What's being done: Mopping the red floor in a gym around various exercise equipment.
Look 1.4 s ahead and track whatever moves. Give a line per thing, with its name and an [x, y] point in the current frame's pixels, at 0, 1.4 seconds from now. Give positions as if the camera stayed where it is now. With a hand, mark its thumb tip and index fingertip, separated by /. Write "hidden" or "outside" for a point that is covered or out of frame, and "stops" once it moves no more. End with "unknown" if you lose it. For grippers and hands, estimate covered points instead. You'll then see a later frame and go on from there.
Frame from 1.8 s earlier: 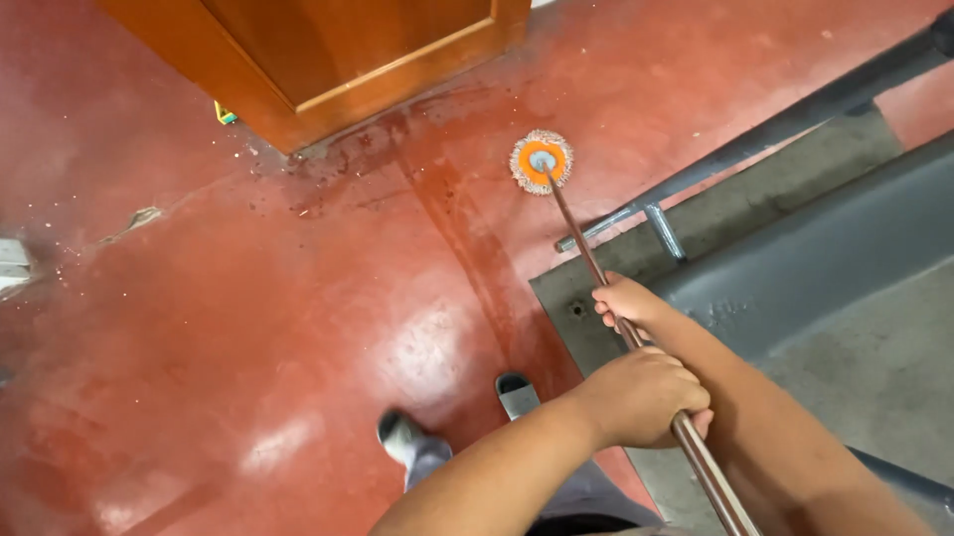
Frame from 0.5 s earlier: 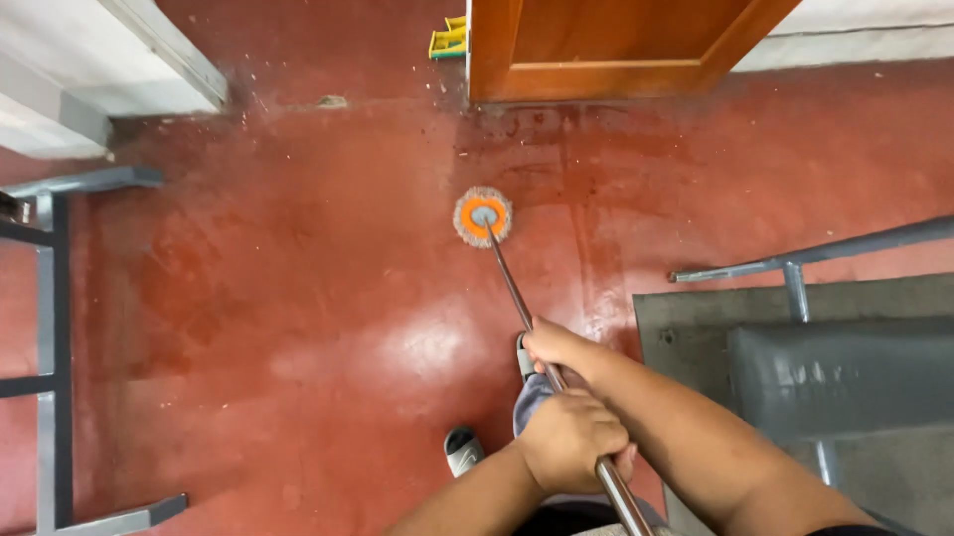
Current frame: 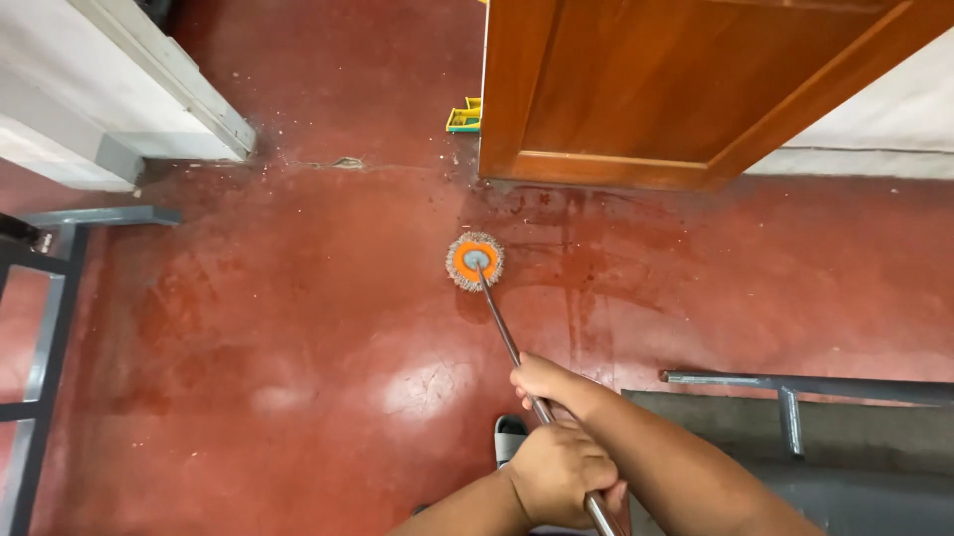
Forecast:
spin mop with orange head and metal handle: [510, 345] [417, 174]
left hand: [622, 482]/[602, 486] [448, 209]/[439, 217]
right hand: [521, 379]/[515, 378] [444, 220]/[439, 215]

